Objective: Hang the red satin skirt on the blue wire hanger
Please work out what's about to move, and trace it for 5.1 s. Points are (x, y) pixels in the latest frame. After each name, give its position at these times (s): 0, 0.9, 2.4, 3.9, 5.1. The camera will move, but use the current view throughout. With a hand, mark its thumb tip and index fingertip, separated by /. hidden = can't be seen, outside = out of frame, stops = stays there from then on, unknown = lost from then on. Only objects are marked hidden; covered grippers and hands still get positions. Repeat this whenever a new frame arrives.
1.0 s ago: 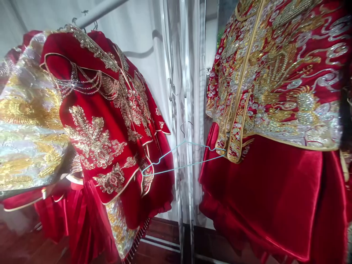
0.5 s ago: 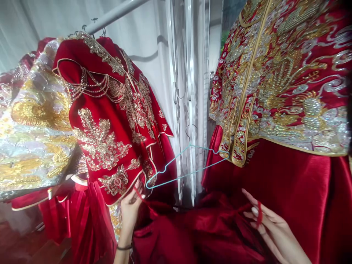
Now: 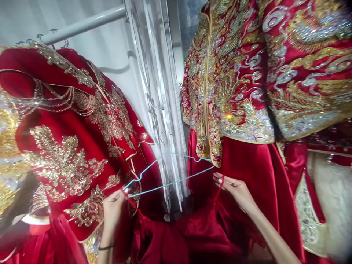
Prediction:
red satin skirt: (184, 236) (176, 248) (191, 263) (187, 233) (182, 246)
blue wire hanger: (169, 169) (168, 172) (176, 167) (174, 170) (176, 167)
left hand: (129, 192)/(128, 188) (130, 194)/(129, 193) (112, 224)/(113, 230) (143, 176)/(141, 180) (124, 199)/(129, 199)
right hand: (221, 180)/(217, 174) (198, 167)/(200, 167) (240, 211)/(238, 212) (213, 162)/(210, 159) (144, 176)/(148, 179)

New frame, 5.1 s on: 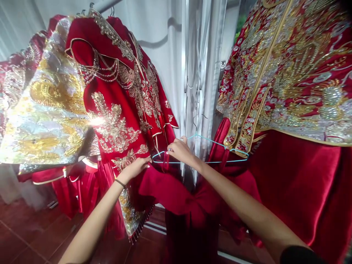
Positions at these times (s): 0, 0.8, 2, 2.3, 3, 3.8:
red satin skirt: (194, 213) (197, 205) (204, 205) (207, 206) (196, 204) (199, 207)
left hand: (148, 165)/(152, 166) (167, 152)/(167, 151) (233, 159)/(232, 165) (223, 162)/(228, 167) (167, 148)/(159, 143) (165, 153)/(162, 150)
right hand: (167, 151)/(170, 154) (171, 150)/(168, 150) (249, 152)/(246, 155) (229, 149)/(228, 150) (222, 153)/(231, 145) (229, 155)/(230, 146)

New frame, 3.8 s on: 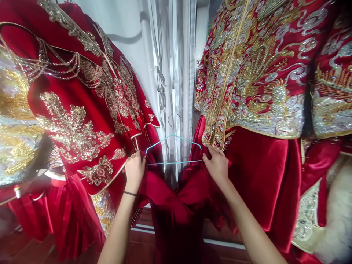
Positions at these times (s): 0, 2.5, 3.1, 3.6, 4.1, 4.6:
red satin skirt: (177, 209) hidden (170, 213) (169, 205) (171, 205) (171, 216)
blue wire hanger: (174, 150) (168, 146) (168, 146) (168, 146) (161, 148) (166, 154)

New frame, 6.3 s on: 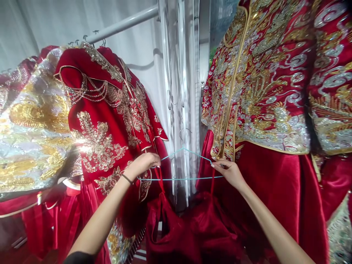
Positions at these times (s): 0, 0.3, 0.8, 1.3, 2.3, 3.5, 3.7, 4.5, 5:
red satin skirt: (190, 233) (190, 229) (191, 235) (181, 246) (185, 248) (185, 223) (188, 226) (198, 225) (202, 229)
blue wire hanger: (183, 166) (185, 164) (185, 163) (179, 170) (180, 169) (189, 160) (191, 160) (187, 162) (186, 165)
left hand: (160, 165)/(158, 170) (155, 169)/(158, 171) (155, 230)/(149, 221) (134, 234)/(136, 231) (147, 256)/(145, 251) (158, 168)/(157, 174) (158, 165)/(158, 163) (194, 181)/(199, 184) (198, 184)/(204, 185)
right hand: (212, 165)/(212, 166) (213, 164)/(212, 166) (208, 173)/(206, 165) (156, 175)/(152, 175) (162, 166)/(157, 167) (180, 175)/(176, 172) (225, 197)/(223, 194) (248, 189)/(246, 178) (234, 170)/(231, 175)

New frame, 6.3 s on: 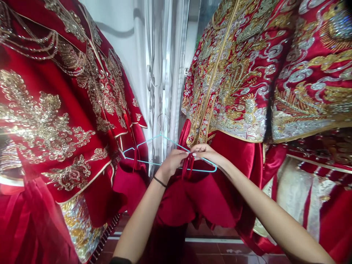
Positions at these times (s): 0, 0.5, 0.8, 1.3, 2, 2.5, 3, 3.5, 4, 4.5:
red satin skirt: (172, 209) (174, 208) (169, 212) (162, 210) (157, 208) (156, 208) (159, 207) (159, 208) (159, 211) (160, 208)
left hand: (190, 153)/(189, 157) (191, 153)/(192, 155) (197, 156)/(197, 159) (126, 163)/(129, 161) (128, 153)/(126, 159) (128, 151)/(128, 153) (128, 158)/(129, 161) (139, 173)/(137, 176) (137, 188)/(140, 193) (121, 178)/(120, 182)
right hand: (192, 154)/(190, 153) (191, 155)/(190, 156) (188, 149)/(191, 154) (193, 141)/(192, 145) (137, 149)/(133, 151) (130, 154)/(129, 153) (134, 160)/(135, 159) (131, 162)/(140, 159) (129, 144)/(130, 147) (178, 171)/(175, 166)

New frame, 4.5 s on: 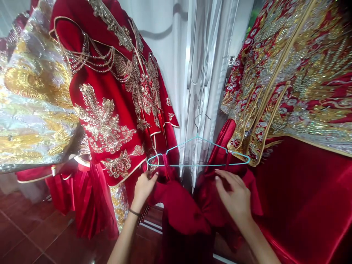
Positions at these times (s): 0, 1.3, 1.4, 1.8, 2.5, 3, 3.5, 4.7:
red satin skirt: (194, 214) (195, 208) (193, 207) (199, 208) (191, 211) (190, 212) (194, 217) (193, 202)
blue wire hanger: (198, 153) (196, 151) (194, 151) (194, 153) stops
left hand: (155, 174)/(153, 177) (169, 150)/(169, 150) (167, 150)/(168, 150) (168, 152)/(170, 151) (161, 155)/(163, 155) (162, 158)/(159, 160) (159, 158)/(155, 164) (157, 178)/(150, 168)
right hand: (218, 179)/(214, 173) (241, 170)/(247, 169) (245, 175)/(248, 178) (242, 151)/(240, 152) (224, 156)/(225, 152) (179, 157)/(177, 156) (160, 160)/(158, 160) (223, 199)/(220, 183)

